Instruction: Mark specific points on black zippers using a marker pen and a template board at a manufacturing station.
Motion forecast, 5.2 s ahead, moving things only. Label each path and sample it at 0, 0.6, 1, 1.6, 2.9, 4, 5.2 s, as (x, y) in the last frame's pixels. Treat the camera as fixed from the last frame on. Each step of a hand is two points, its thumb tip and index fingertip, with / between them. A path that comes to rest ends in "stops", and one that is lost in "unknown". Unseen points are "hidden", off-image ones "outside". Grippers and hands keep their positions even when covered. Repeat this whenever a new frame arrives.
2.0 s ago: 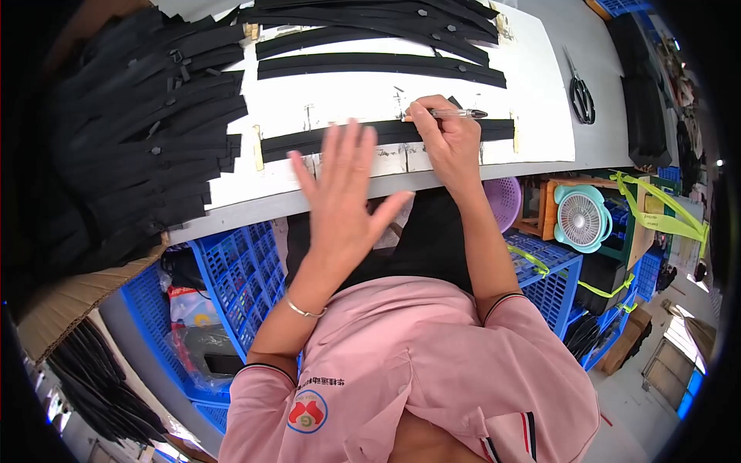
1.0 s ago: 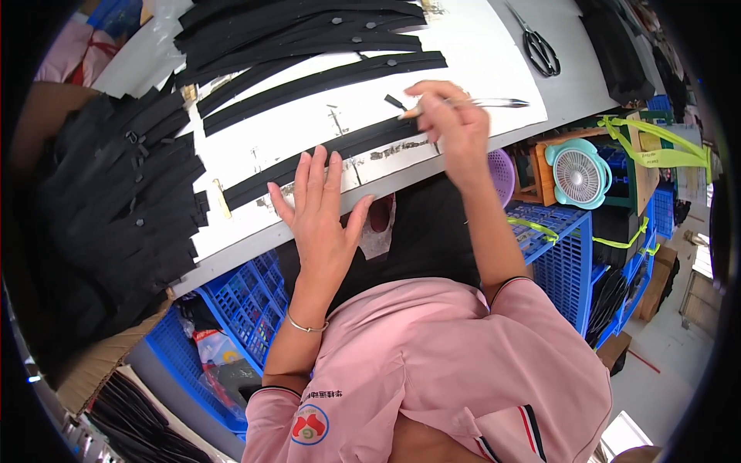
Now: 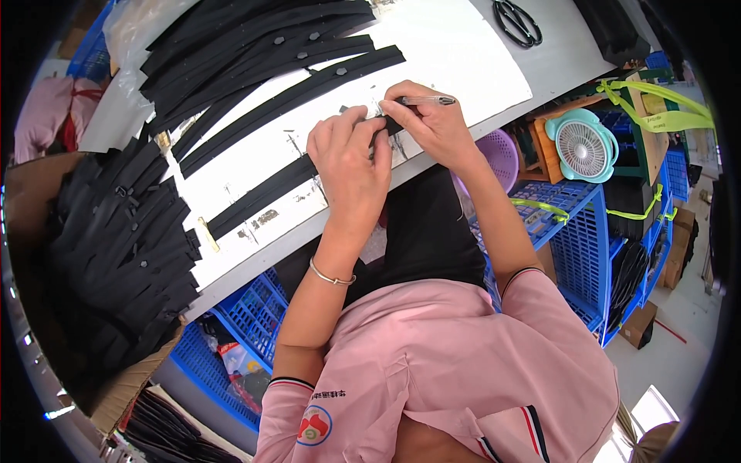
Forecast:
clear marker pen with black grip: (419, 101) (416, 109) (449, 114) (440, 203) (407, 303) (405, 336) (408, 342)
left hand: (381, 137)/(379, 127) (382, 136)/(379, 127) (390, 144)/(375, 115) (378, 228)/(372, 206) (384, 313)/(379, 302) (402, 349)/(399, 334) (402, 354)/(404, 338)
right hand: (386, 106)/(389, 105) (390, 115)/(394, 118) (401, 119)/(392, 113) (440, 206)/(442, 194) (403, 313)/(396, 299) (423, 338)/(415, 327) (422, 343)/(423, 336)

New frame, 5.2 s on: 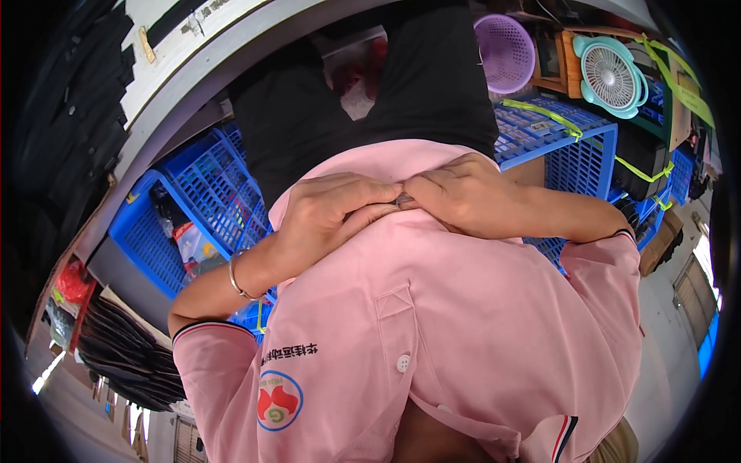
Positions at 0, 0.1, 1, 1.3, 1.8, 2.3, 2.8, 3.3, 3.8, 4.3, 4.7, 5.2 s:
clear marker pen with black grip: (401, 199) (400, 194) (398, 186) (420, 116) outside hidden outside outside outside outside outside outside
black zipper: (183, 14) (183, 14) (183, 14) (183, 14) (183, 14) outside outside stops
left hand: (391, 215)/(396, 188) (388, 212)/(395, 186) (387, 201)/(392, 177) (376, 135)/(386, 101) (293, 15)/outside outside (95, 60)/(91, 49) outside (288, 7)/outside (247, 39)/(193, 16) stops
right hand: (418, 206)/(421, 195) (417, 204)/(422, 193) (414, 199)/(420, 187) (438, 137)/(416, 81) outside unknown

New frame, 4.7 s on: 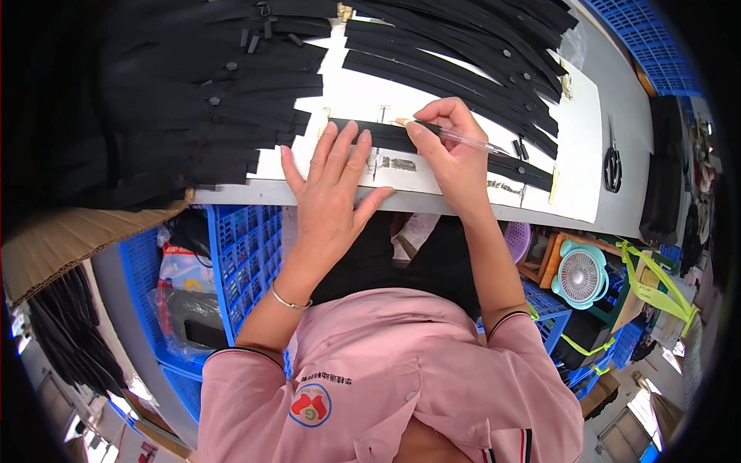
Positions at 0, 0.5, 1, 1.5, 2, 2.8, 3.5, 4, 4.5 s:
clear marker pen with black grip: (452, 135) (431, 135) (430, 145) (505, 159) (507, 158) (492, 163) (558, 178) (544, 176) (543, 176)
left hand: (383, 191)/(365, 136) (386, 192)/(366, 137) (385, 191)/(367, 138) (381, 192)/(362, 140) (426, 213)/(417, 142) (441, 201)/(442, 153) (498, 189)/(504, 164) (506, 174)/(513, 168) (504, 171)/(510, 163)
right hand: (412, 120)/(416, 116) (393, 131)/(401, 129) (391, 148)/(397, 144) (465, 144)/(468, 140) (472, 147)/(475, 148) (466, 159)/(468, 162) (536, 162)/(534, 166) (524, 163)/(527, 165) (521, 170)/(522, 173)

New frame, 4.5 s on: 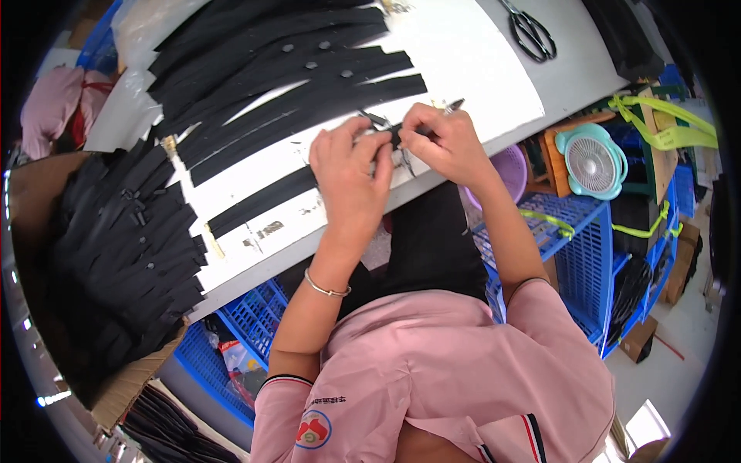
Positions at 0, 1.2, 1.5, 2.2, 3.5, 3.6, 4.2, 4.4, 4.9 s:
clear marker pen with black grip: (435, 120) (445, 130) (312, 41) hidden (407, 221) (404, 222) (437, 191) (472, 179) (396, 172)
batch of black zippers: (269, 67) (245, 5) (223, 7) (213, 16) (146, 98) stops
clear plastic bag: (139, 41) (139, 41) outside (125, 19) outside stops
black zipper: hidden hidden hidden hidden (222, 232) (231, 223) (300, 197) (320, 183) (311, 191)
left hand: (386, 151)/(385, 140) outside outside outside (299, 192)/(298, 173) (322, 190)/(322, 169) (326, 233)/(291, 197) (303, 240)/(265, 212) (285, 245)/(248, 222)
right hand: (403, 136)/(410, 136) (404, 128)/(397, 116) (305, 63)/(295, 39) outside (384, 209)/(374, 188) (380, 209)/(371, 186) (413, 182)/(409, 145) (444, 156)/(443, 126) (351, 169)/(339, 144)

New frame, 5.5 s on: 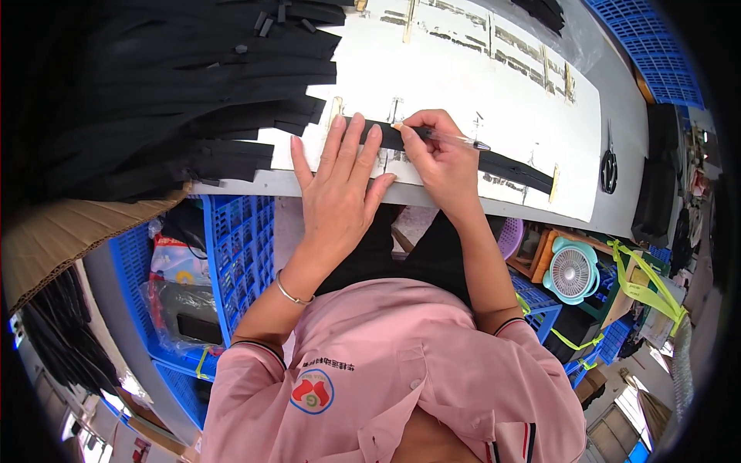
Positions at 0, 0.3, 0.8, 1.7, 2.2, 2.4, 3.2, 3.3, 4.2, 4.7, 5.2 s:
clear marker pen with black grip: (442, 137) (440, 143) (468, 157) (510, 163) (502, 166) (560, 182) (549, 175) (553, 178) (571, 188) (572, 186) (527, 218)
black zipper: (477, 160) (477, 160) (477, 160) (477, 160) (477, 160) (477, 160) (477, 160) (477, 160) (471, 104) (471, 94) (471, 94)
black zipper: hidden hidden hidden hidden hidden hidden hidden hidden (181, 158) (233, 100) (417, 141)
right hand: (402, 132)/(407, 127) (401, 142)/(405, 139) (429, 151)/(432, 152) (480, 152)/(482, 154) (479, 165)/(480, 168) (533, 168)/(530, 170) (530, 162)/(530, 165) (531, 168)/(530, 171) (557, 176)/(554, 176) (555, 172)/(553, 172) (520, 181)/(531, 167)

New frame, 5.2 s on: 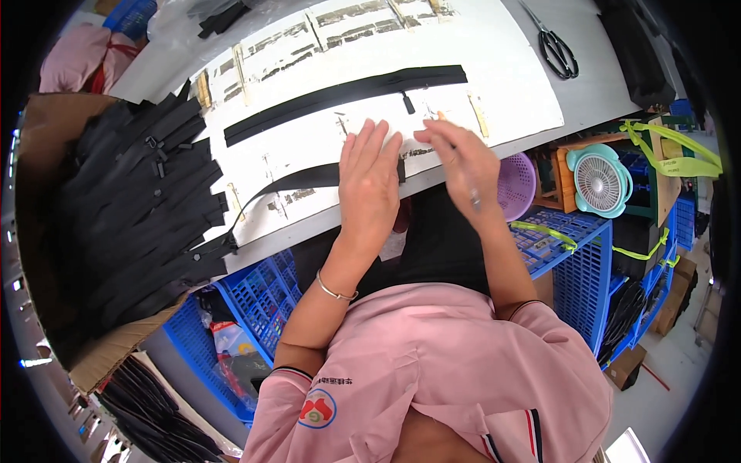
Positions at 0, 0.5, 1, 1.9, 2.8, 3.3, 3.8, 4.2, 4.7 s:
clear marker pen with black grip: (463, 171) (443, 182) (478, 148) (492, 112) (468, 106) (479, 105) (395, 114) (392, 119) (384, 139)
black zipper: (289, 182) (296, 192) (347, 168) (354, 153) stops
left hand: (390, 157)/(396, 135) (356, 180)/(357, 154) (358, 156)/(361, 139) (410, 183)/(403, 141) (413, 184)/(401, 140) (380, 198)/(352, 155) (374, 199)/(351, 156) unknown
right hand: (433, 139)/(432, 118) (413, 171)/(407, 159) (454, 132)/(468, 111) (456, 107)/(452, 102) (440, 117)/(440, 125) (448, 113)/(444, 125) (363, 126)/(363, 128) (357, 128)/(362, 130) (364, 140)/(370, 144)

